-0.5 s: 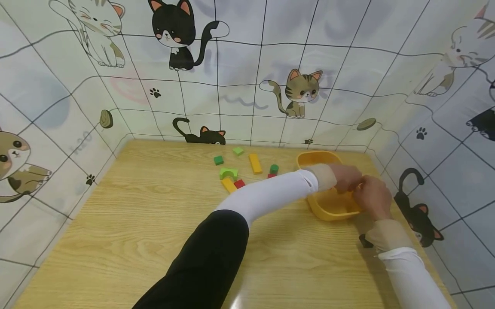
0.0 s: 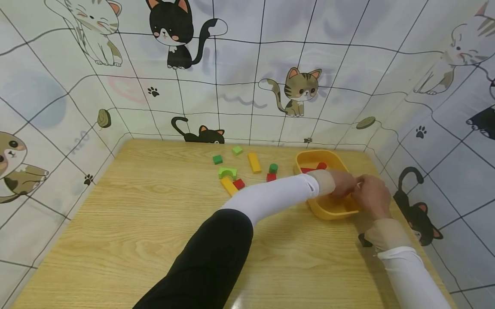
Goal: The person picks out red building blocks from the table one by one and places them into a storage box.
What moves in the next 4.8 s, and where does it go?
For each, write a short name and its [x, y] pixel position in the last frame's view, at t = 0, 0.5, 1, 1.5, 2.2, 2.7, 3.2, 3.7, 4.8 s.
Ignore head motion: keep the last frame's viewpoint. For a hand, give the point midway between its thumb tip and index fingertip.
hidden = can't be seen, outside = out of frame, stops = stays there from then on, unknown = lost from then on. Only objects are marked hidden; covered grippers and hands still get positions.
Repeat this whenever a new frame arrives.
left hand: [348, 196] [345, 201] [345, 202] [355, 186] [330, 137] [305, 140] [291, 157] [286, 175] [277, 186]

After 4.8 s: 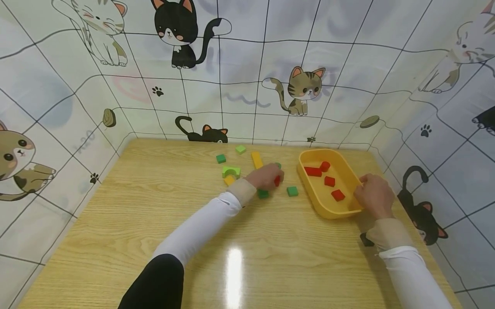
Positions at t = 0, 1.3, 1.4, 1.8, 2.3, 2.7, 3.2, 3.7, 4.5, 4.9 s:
red cube block: [277, 180] [302, 160] [306, 159] [321, 161] [331, 171] hidden hidden hidden [321, 188] [321, 188]
left hand: [280, 185] [303, 164] [308, 163] [322, 165] [334, 175] [338, 182] [332, 188] [330, 190] [341, 186] [342, 167]

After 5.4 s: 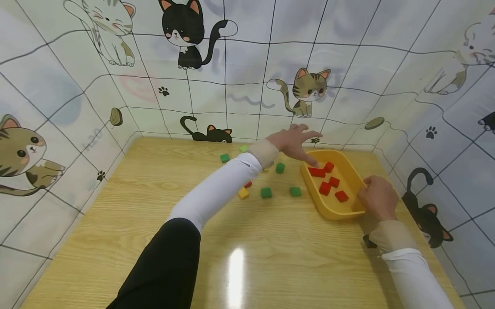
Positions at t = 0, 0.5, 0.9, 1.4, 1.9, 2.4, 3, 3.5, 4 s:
small red block: [248, 185] [248, 185] [248, 185] [250, 183] [251, 182] [252, 181] [252, 181] [259, 174] [278, 164]
left hand: [323, 150] [296, 148] [279, 158] [269, 179] [260, 185] [252, 186] [251, 185] [260, 178] [277, 169]

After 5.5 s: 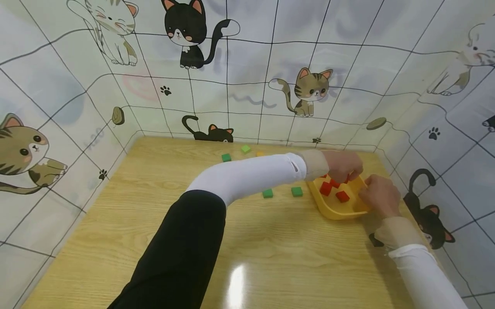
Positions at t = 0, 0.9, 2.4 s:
small red block: [350, 177] [342, 200] [332, 203]
left hand: [350, 181] [343, 201] unknown

